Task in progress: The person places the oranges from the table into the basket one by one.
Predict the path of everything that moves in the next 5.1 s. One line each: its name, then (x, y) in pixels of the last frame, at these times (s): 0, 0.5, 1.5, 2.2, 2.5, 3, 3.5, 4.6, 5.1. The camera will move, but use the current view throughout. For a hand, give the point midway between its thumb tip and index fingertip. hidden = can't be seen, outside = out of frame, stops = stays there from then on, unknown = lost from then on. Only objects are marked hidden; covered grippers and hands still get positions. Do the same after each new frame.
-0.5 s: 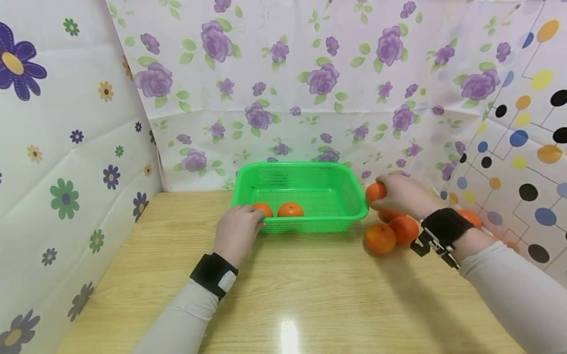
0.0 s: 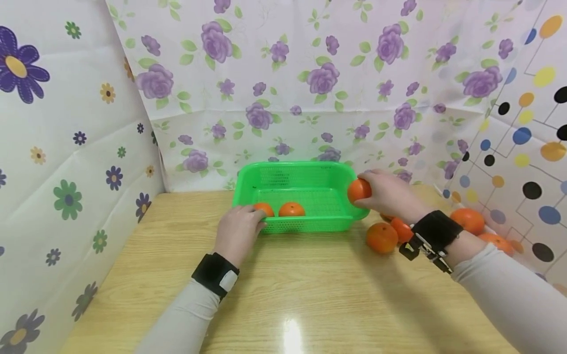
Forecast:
orange: (360, 192) (338, 193) (322, 202) (318, 207) (318, 207) stops
right hand: (352, 193) (331, 192) (314, 201) (311, 204) (310, 204) (309, 208) (307, 206) (310, 203) (310, 195)

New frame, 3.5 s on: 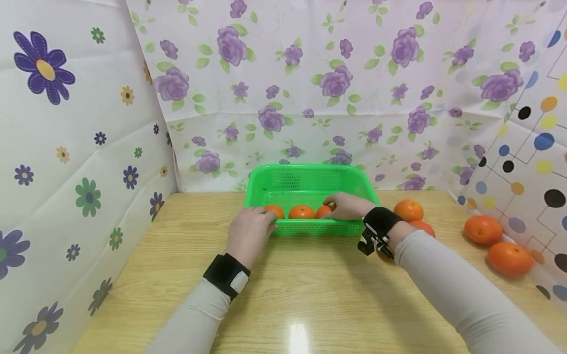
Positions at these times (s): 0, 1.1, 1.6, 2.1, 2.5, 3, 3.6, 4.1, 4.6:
right hand: (318, 209) (321, 205) (322, 198) (325, 201) (334, 207) (348, 216) (364, 225) (371, 226) (376, 231)

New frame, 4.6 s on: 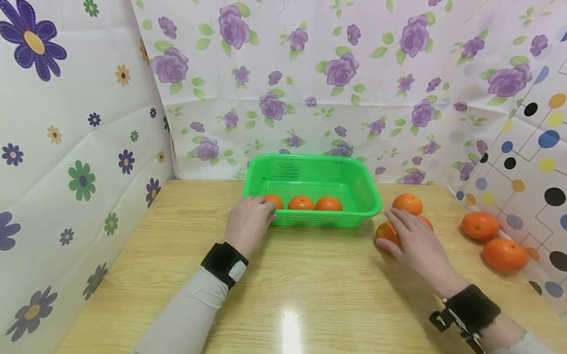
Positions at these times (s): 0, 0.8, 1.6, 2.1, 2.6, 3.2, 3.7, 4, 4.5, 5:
orange: (389, 236) (389, 236) (389, 237) (387, 238) (380, 239) (372, 232) (368, 227) (369, 220) (368, 212) (360, 198)
right hand: (376, 225) (376, 233) (377, 235) (374, 237) (371, 239) (363, 234) (359, 228) (360, 222) (360, 214) (352, 200)

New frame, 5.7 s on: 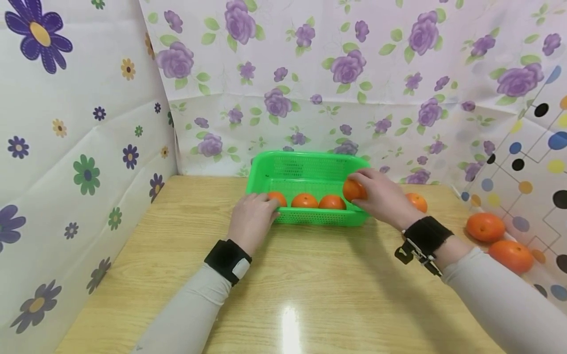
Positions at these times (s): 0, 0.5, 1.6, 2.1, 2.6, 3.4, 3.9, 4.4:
right hand: (346, 191) (339, 190) (340, 197) (340, 197) (339, 197) (348, 187) (355, 189) (368, 188)

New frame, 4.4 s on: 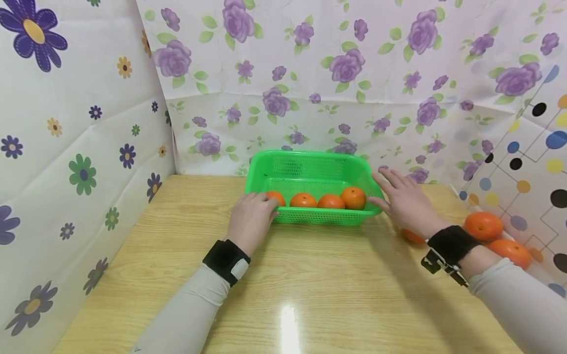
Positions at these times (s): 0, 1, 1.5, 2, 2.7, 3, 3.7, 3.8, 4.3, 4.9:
orange: (411, 204) (411, 204) (411, 204) (411, 204) (407, 205) (407, 206) (404, 204) (403, 204) (400, 200) (396, 193)
right hand: (367, 187) (393, 189) (390, 194) (388, 198) (390, 200) (391, 200) (388, 201) (388, 201) (387, 198) (382, 191)

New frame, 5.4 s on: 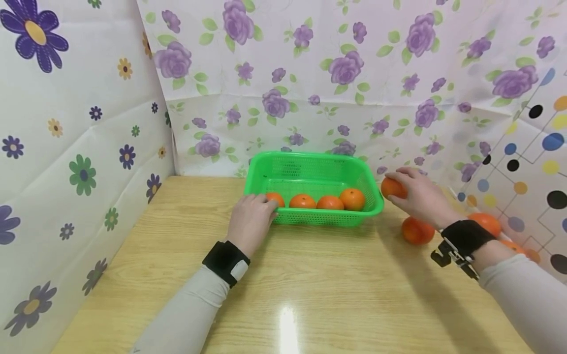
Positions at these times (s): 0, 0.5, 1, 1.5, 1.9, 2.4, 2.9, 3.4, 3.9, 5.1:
orange: (394, 188) (385, 186) (371, 187) (352, 187) (338, 187) (322, 184) (305, 183) (295, 182) (288, 181) (280, 183)
right hand: (381, 187) (372, 186) (360, 187) (341, 188) (327, 188) (311, 185) (294, 184) (285, 181) (279, 180) (271, 178)

